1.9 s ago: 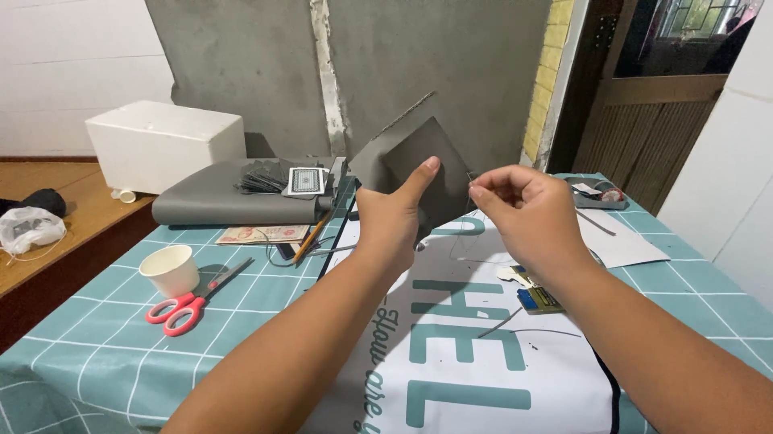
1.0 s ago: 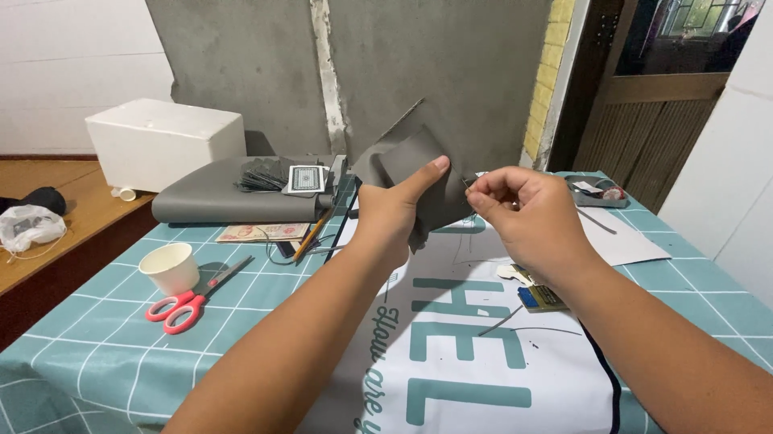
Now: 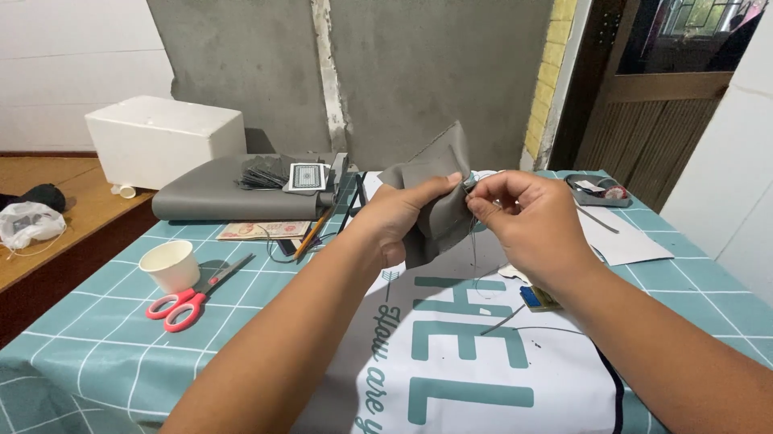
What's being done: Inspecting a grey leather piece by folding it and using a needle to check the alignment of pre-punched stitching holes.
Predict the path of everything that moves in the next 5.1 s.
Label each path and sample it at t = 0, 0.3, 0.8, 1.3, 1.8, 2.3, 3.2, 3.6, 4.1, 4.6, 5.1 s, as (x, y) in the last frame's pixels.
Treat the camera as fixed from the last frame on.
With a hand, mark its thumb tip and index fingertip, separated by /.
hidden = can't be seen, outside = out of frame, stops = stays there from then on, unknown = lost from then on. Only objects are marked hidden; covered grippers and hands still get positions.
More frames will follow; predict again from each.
grey leather piece with card pocket: (436, 199) (437, 199) (441, 194) (422, 151) (425, 152) (429, 161) (428, 163) (428, 166) (435, 170) (431, 174) (427, 169)
sewing needle with thread: (467, 192) (470, 194) (475, 194) (474, 177) (476, 187) (480, 191) (478, 197) (476, 199) (478, 196) (480, 184) (474, 192)
left hand: (470, 173)/(437, 191) (471, 180)/(438, 196) (475, 182)/(439, 199) (459, 142)/(434, 137) (439, 148)/(426, 153) (445, 183)/(421, 170) (474, 179)/(425, 162) (469, 191)/(417, 169) (451, 190)/(419, 183) (433, 152)/(407, 158) (425, 149)/(400, 156)
right hand: (469, 201)/(468, 200) (469, 206)/(470, 202) (468, 204)/(473, 198) (472, 184)/(477, 185) (481, 197)/(474, 190) (491, 197)/(478, 193) (491, 202)/(476, 199) (490, 205)/(475, 200) (490, 203)/(479, 203) (496, 195)/(483, 187) (489, 201)/(485, 203)

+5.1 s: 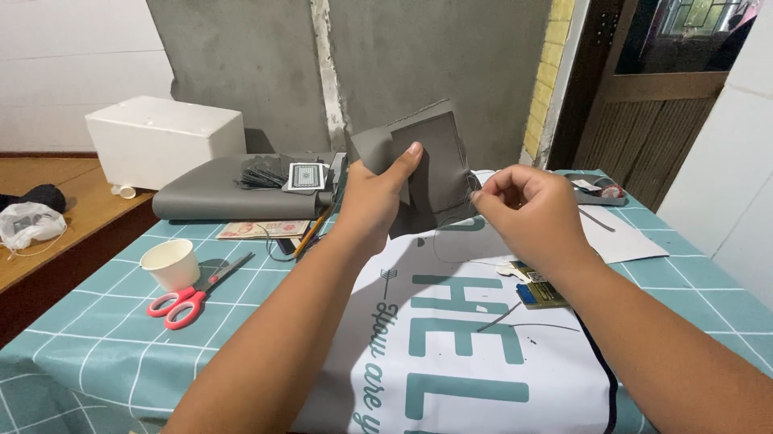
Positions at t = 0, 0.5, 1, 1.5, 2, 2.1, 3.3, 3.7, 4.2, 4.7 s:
grey leather piece with card pocket: (425, 168) (431, 170) (430, 171) (431, 173) (430, 171) (431, 171) (440, 179) (439, 179) (445, 185) (448, 184)
sewing needle with thread: (471, 190) (473, 194) (475, 193) (474, 194) (474, 201) (473, 202) (479, 202) (480, 201) (481, 181) (487, 179)
left hand: (422, 147)/(399, 155) (443, 145)/(415, 155) (433, 149)/(408, 157) (449, 142)/(409, 152) (460, 189)/(439, 173) (461, 191)/(437, 178) (477, 199)/(449, 178) (476, 190)/(444, 173) (451, 162)/(430, 169) (476, 205)/(458, 185)
right hand: (486, 199)/(482, 201) (484, 200)/(476, 199) (479, 195)/(475, 191) (478, 198)/(475, 193) (480, 200)/(475, 196) (480, 201)/(475, 196) (483, 205)/(482, 206) (487, 203)/(482, 207) (485, 186)/(487, 179) (493, 181)/(493, 176)

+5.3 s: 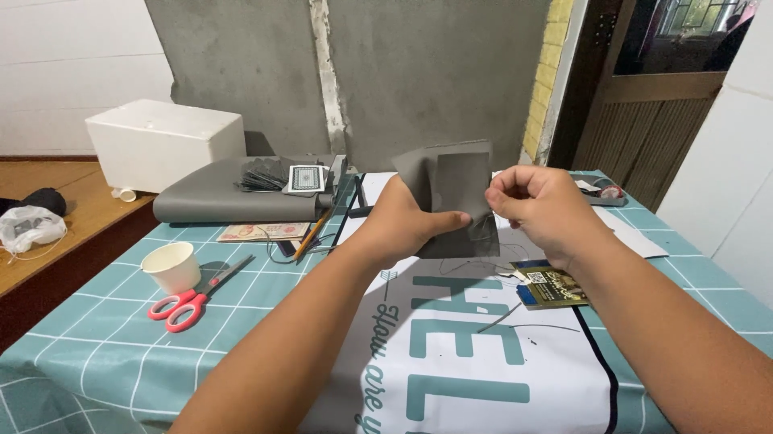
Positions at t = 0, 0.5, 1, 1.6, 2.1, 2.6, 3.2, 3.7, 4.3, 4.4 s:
grey leather piece with card pocket: (449, 197) (468, 222) (448, 210) (444, 213) (441, 212) (427, 189) (433, 193) (435, 200) stops
sewing needle with thread: (489, 193) (520, 166) (519, 167) (544, 162) (576, 146) (526, 176) (464, 212) (476, 192) (516, 166) (521, 159)
left hand: (469, 222)/(446, 198) (483, 243)/(471, 209) (463, 238)/(457, 200) (453, 242)/(454, 202) (439, 230)/(447, 195) (425, 210)/(426, 195) (435, 217)/(429, 193) (445, 218)/(439, 188) (440, 220)/(435, 186) (439, 224)/(434, 189)
right hand: (487, 196)/(486, 201) (515, 171)/(516, 174) (525, 147)/(523, 161) (560, 136)/(556, 148) (585, 134)/(582, 140) (542, 176)/(561, 160) (475, 209)/(474, 224) (483, 196)/(495, 217) (513, 171)/(524, 193) (521, 167)/(527, 193)

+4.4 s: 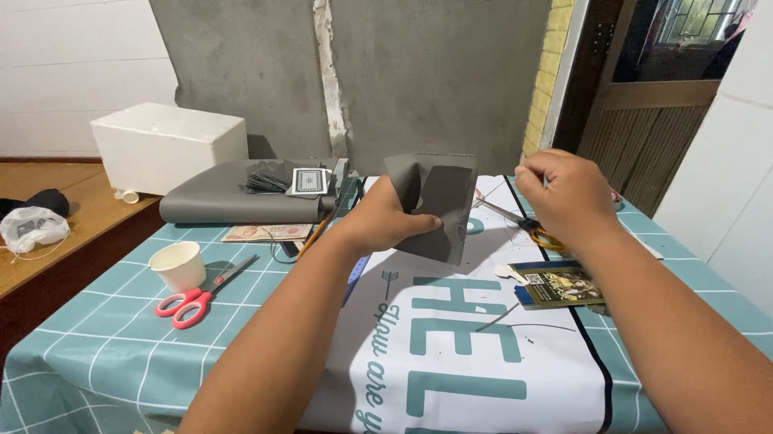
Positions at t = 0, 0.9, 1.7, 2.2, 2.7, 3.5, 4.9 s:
grey leather piece with card pocket: (436, 203) (417, 175) (434, 207) (435, 207) (436, 210) (437, 217) (429, 237)
sewing needle with thread: (522, 163) (467, 208) (468, 208) (468, 208) (488, 184) (533, 156) (549, 159)
left hand: (442, 224)/(437, 191) (441, 197)/(418, 160) (448, 229)/(447, 194) (461, 240)/(447, 193) (456, 249)/(449, 198) (441, 241)/(444, 198) (429, 261)/(440, 227)
right hand: (522, 171)/(528, 196) (473, 208)/(468, 220) (466, 216)/(468, 194) (467, 209)/(474, 209) (487, 182)/(498, 186) (539, 156)/(539, 162) (552, 156)/(556, 165)

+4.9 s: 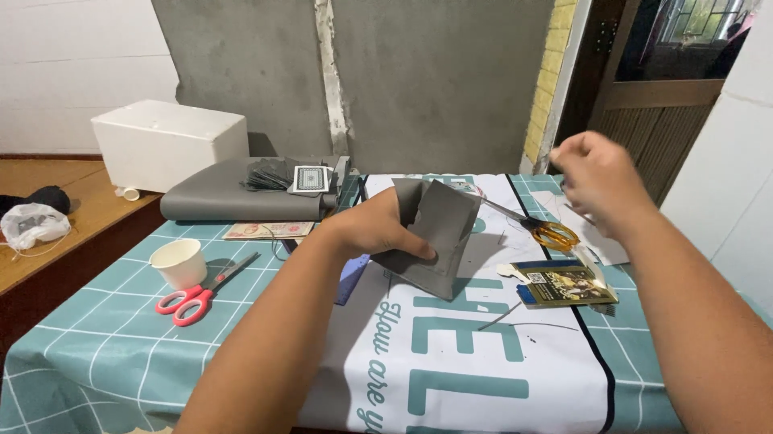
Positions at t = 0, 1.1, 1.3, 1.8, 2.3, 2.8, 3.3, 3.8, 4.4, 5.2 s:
grey leather piece with card pocket: (431, 234) (430, 246) (430, 236) (425, 221) (429, 226) (439, 226) (447, 200) (457, 196) (479, 189) (477, 200)
sewing needle with thread: (552, 156) hidden hidden (461, 226) (466, 224) hidden hidden hidden hidden hidden
left hand: (431, 258)/(442, 224) (421, 272)/(427, 234) (429, 277)/(444, 220) (432, 256)/(438, 204) (436, 268)/(442, 217) (454, 221)/(451, 195) (452, 174)/(441, 170) (456, 179)/(432, 165) (443, 174)/(447, 168) (438, 173)/(443, 169)
right hand: (555, 153)/(559, 162) (527, 183)/(533, 201) (500, 202)/(501, 192) (469, 229)/(464, 220) (473, 224)/(471, 225) (474, 194)/(489, 166) (474, 187)/(483, 182) (482, 189)/(488, 171) (509, 164)/(512, 160) (508, 165)/(511, 157)

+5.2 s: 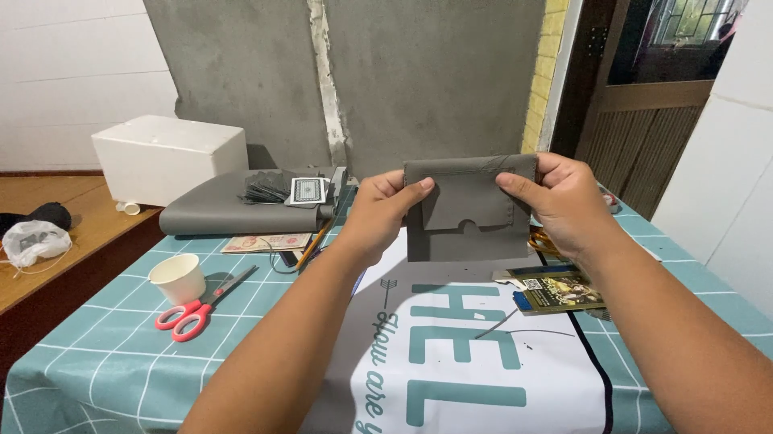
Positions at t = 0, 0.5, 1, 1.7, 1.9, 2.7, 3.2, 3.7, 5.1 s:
grey leather piece with card pocket: (469, 209) (483, 245) (478, 235) (455, 171) (458, 170) (443, 167) (454, 165) (458, 166) (470, 180)
left hand: (429, 183)/(435, 179) (459, 221)/(464, 215) (451, 245)/(460, 212) (423, 175)/(436, 167) (412, 166)/(438, 167) (400, 154)/(422, 144) (405, 155)/(430, 140) (409, 160)/(432, 143) (422, 170)/(445, 165)
right hand: (497, 174)/(500, 166) (483, 207)/(486, 200) (482, 192)/(493, 167) (467, 209)/(485, 198) (467, 207)/(489, 196) (455, 211)/(475, 192) (442, 210)/(453, 220) (442, 214)/(449, 222) (449, 223)/(455, 238)

